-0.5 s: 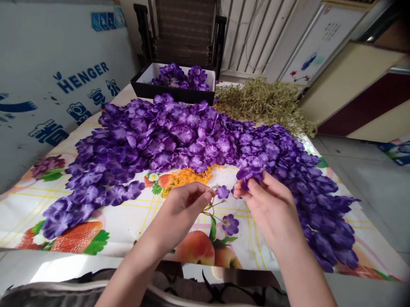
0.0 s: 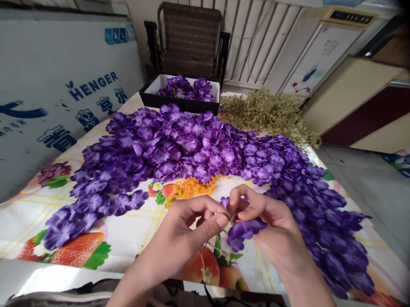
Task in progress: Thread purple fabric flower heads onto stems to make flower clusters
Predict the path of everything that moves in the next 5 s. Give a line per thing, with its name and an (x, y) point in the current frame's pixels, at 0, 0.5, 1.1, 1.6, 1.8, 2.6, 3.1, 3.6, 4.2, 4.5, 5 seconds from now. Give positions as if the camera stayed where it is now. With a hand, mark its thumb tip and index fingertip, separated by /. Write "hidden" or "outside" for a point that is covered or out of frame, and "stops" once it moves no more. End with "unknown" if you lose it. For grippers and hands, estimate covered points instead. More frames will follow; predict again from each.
purple fabric flower head: (247, 229) (229, 227) (228, 230) (239, 204) (242, 195) (221, 206) (217, 218) (216, 217) stops
thin green branched stem: (221, 239) (209, 237) (209, 245) (217, 224) (213, 220) (207, 225) (209, 231) stops
purple fabric flower head: (225, 202) (225, 202) (225, 202) (225, 202) (225, 202) (225, 202) (227, 199) (203, 205) (200, 193) (199, 188) (208, 197)
small orange flower center: hidden hidden hidden hidden hidden hidden hidden hidden hidden (225, 190) (218, 198)
left hand: (229, 216)/(227, 229) (222, 207)/(220, 221) (225, 216)/(215, 233) (219, 206)/(229, 206) (221, 221)/(230, 217) (213, 219)/(210, 227) (210, 229)/(208, 236) (212, 201)/(209, 212) (200, 190)/(201, 193) (199, 187)/(198, 191) (206, 195)/(209, 197)
right hand: (239, 223)/(246, 223) (235, 218)/(230, 222) (225, 222)/(231, 238) (233, 205)/(240, 210) (238, 196)/(246, 201) (240, 197)/(233, 191) (234, 201)/(228, 189) (213, 204)/(216, 190) (228, 184)/(221, 184) (226, 182)/(224, 181) (218, 198)/(217, 200)

